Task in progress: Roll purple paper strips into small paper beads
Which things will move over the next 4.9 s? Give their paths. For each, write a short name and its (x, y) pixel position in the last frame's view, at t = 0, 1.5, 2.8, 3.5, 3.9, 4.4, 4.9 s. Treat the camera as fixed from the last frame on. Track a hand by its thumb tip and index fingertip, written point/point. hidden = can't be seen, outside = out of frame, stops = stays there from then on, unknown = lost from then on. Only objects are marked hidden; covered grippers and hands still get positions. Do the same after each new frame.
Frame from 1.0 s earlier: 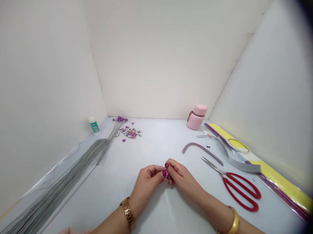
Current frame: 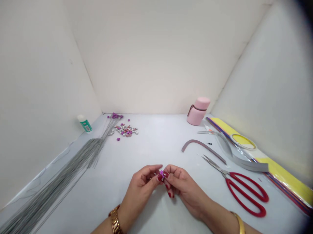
left hand: (163, 175)/(164, 171) (159, 177)/(165, 176) (159, 180)/(163, 178) (159, 177)/(161, 177) (159, 175)/(165, 172) (159, 174)/(164, 173) (158, 177)/(163, 175)
right hand: (164, 172)/(166, 179) (164, 175)/(158, 172) (165, 179)/(157, 173) (165, 177)/(157, 171) (165, 174)/(159, 171) (164, 174)/(159, 173) (164, 176)/(158, 173)

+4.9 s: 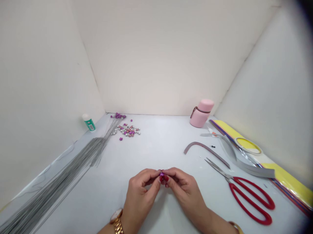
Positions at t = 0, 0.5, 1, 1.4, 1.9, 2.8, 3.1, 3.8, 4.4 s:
left hand: (160, 178)/(166, 176) (160, 180)/(165, 180) (160, 181)/(165, 182) (160, 182)/(164, 183) (160, 180)/(164, 180) (161, 179)/(165, 178) (160, 181)/(164, 182) (157, 182)/(160, 185) (157, 181)/(161, 183)
right hand: (166, 178)/(160, 174) (165, 178)/(160, 173) (167, 179)/(160, 177) (167, 182)/(160, 180) (167, 180)/(160, 175) (167, 177)/(161, 173) (167, 178)/(160, 174) (167, 181)/(159, 178) (168, 181)/(158, 177)

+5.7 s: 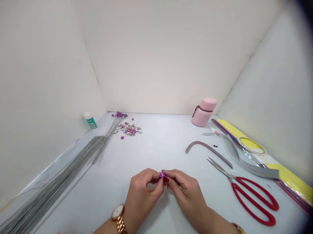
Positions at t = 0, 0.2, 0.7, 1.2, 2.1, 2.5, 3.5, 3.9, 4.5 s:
left hand: (161, 179)/(164, 182) (160, 179)/(162, 183) (163, 175)/(165, 177) (161, 176)/(166, 173) (161, 179)/(166, 180) (159, 179)/(162, 184) (160, 179)/(165, 176) (160, 180)/(163, 182) (161, 179)/(165, 177)

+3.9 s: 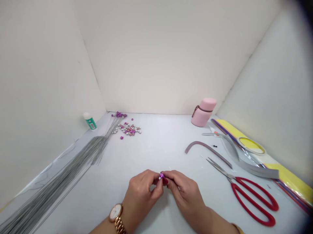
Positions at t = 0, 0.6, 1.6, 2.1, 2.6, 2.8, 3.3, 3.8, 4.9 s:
left hand: (160, 180)/(162, 183) (160, 179)/(164, 178) (160, 180)/(165, 179) (158, 181)/(162, 183) (159, 180)/(164, 180) (159, 180)/(163, 180) (159, 179)/(165, 178) (159, 179)/(163, 172) (159, 177)/(165, 176)

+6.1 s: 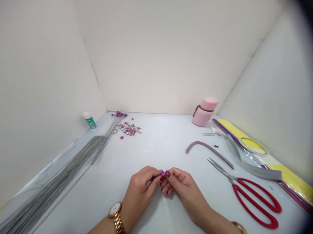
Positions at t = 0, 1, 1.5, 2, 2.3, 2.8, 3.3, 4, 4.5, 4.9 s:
purple paper star bead: (163, 175) (166, 177) (166, 175) (166, 175) (167, 175) (166, 178) (166, 177) (161, 181) (120, 142) (120, 142)
bundle of paper strips: (207, 145) (207, 145) (207, 145) (207, 145) (207, 145) (207, 145) (207, 145) (207, 145) (207, 145) (217, 151)
left hand: (160, 177)/(165, 178) (161, 179)/(167, 183) (163, 180)/(166, 176) (162, 182)/(167, 184) (161, 175)/(166, 178) (162, 179)/(168, 177) (162, 179)/(169, 177) (160, 180)/(167, 175) (143, 163)/(140, 150) (150, 169)/(155, 165)
right hand: (166, 171)/(164, 183) (166, 173)/(164, 186) (167, 178)/(164, 183) (168, 178)/(165, 186) (169, 173)/(164, 179) (165, 172)/(164, 184) (165, 171)/(164, 183) (164, 172)/(164, 184) (166, 169)/(161, 180) (190, 151)/(186, 149)

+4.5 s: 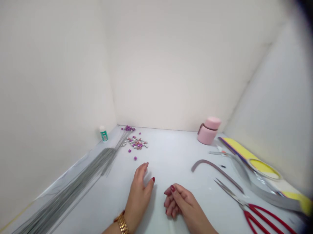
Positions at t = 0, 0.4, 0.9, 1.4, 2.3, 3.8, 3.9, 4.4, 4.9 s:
bundle of paper strips: (215, 166) (221, 169) (172, 175) (157, 189) (170, 195) (185, 180) (199, 169) (208, 159) (208, 159)
single purple paper strip: hidden hidden hidden hidden hidden (154, 170) (137, 163) (149, 168) (166, 183)
left hand: (149, 177)/(147, 164) (156, 183)/(161, 180) (158, 183)/(161, 180) (156, 187)/(155, 175) (167, 197)/(169, 205) (149, 171)/(151, 176) (140, 167)/(141, 169) (150, 172)/(153, 175) (165, 186)/(168, 195)
right hand: (171, 184)/(167, 196) (195, 169)/(191, 166) (178, 194)/(172, 195) (169, 200)/(164, 207) (170, 190)/(168, 198) (186, 176)/(188, 180) (193, 170)/(195, 175) (194, 166)/(192, 166) (187, 171)/(183, 170)

